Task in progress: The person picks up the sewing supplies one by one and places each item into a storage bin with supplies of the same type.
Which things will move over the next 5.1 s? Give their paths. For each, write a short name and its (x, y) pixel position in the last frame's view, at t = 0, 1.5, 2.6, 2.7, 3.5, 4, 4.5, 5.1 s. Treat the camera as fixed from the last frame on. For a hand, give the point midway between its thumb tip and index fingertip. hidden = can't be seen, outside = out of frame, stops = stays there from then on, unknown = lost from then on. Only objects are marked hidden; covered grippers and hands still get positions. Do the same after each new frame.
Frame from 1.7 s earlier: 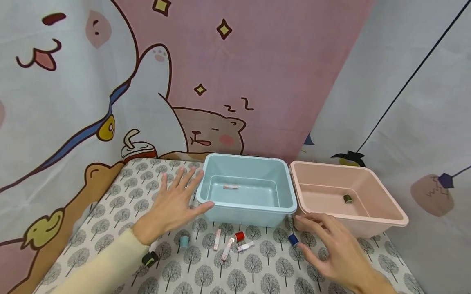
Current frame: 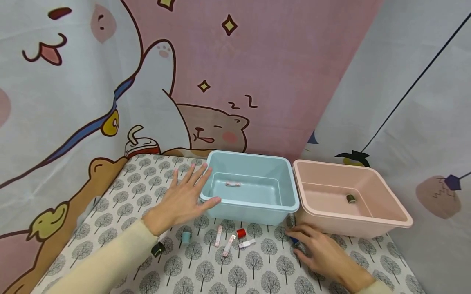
dark blue thread spool: (294, 240) (301, 235) (329, 194) (331, 190) (336, 178) (340, 178) (330, 210) (330, 210)
right hand: (295, 242) (296, 236) (331, 195) (332, 191) (338, 181) (342, 180) (342, 177) (339, 172)

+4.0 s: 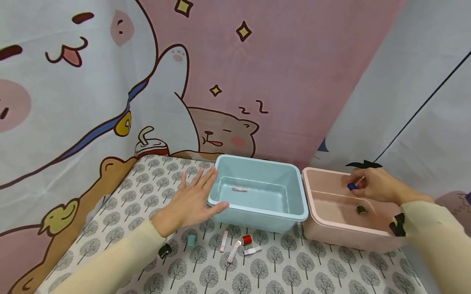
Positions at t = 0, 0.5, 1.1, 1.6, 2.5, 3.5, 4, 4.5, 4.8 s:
dark blue thread spool: (352, 187) (340, 220) stops
right hand: (352, 190) (352, 187) (349, 182) (348, 183) (332, 191) (301, 227) (287, 241) (274, 251) (268, 255)

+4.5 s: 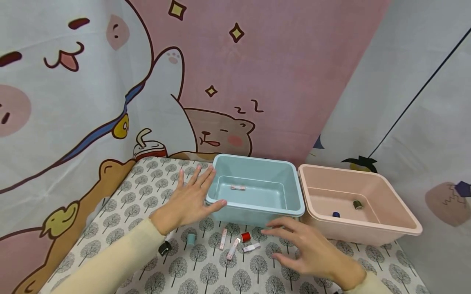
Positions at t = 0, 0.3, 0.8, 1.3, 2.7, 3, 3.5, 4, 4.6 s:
small pink and white needle case: (252, 247) (252, 247) (252, 247) (252, 247) (251, 250) (252, 250) (255, 249) (258, 244) (261, 234)
right hand: (272, 246) (266, 250) (261, 254) (258, 253) (253, 253) (254, 254) (257, 253) (260, 248) (263, 238)

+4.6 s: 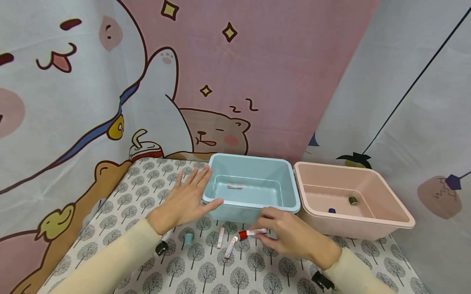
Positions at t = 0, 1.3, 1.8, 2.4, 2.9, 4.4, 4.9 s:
small pink and white needle case: (257, 232) (260, 186) (259, 172) (255, 163) (256, 162) (250, 198) (250, 198)
right hand: (259, 236) (262, 188) (261, 174) (259, 164) (258, 163) (256, 167) (255, 177)

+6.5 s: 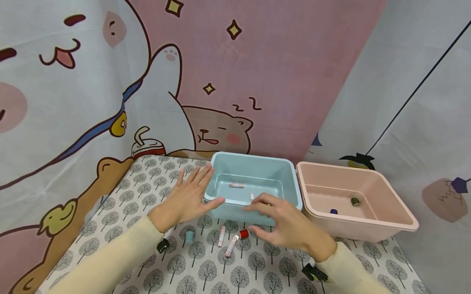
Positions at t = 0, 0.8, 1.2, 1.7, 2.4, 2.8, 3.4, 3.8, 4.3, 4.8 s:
red thread spool: (244, 234) (244, 234) (244, 234) (244, 234) (244, 234) (244, 236) (245, 237) (247, 237) (252, 236) (254, 235)
right hand: (252, 222) (248, 240) (248, 241) (246, 242) (244, 240) (246, 237) (248, 238) (250, 239) (254, 239) (257, 237)

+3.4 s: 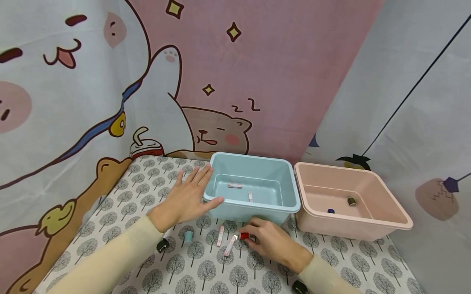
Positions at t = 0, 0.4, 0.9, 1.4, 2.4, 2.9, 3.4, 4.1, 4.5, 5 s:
red thread spool: (244, 236) (246, 236) (251, 235) (254, 234) (272, 208) (292, 191) (310, 178) (320, 170) (319, 168) (312, 195)
right hand: (247, 238) (249, 238) (253, 238) (256, 236) (275, 212) (296, 193) (317, 179) (326, 173) stops

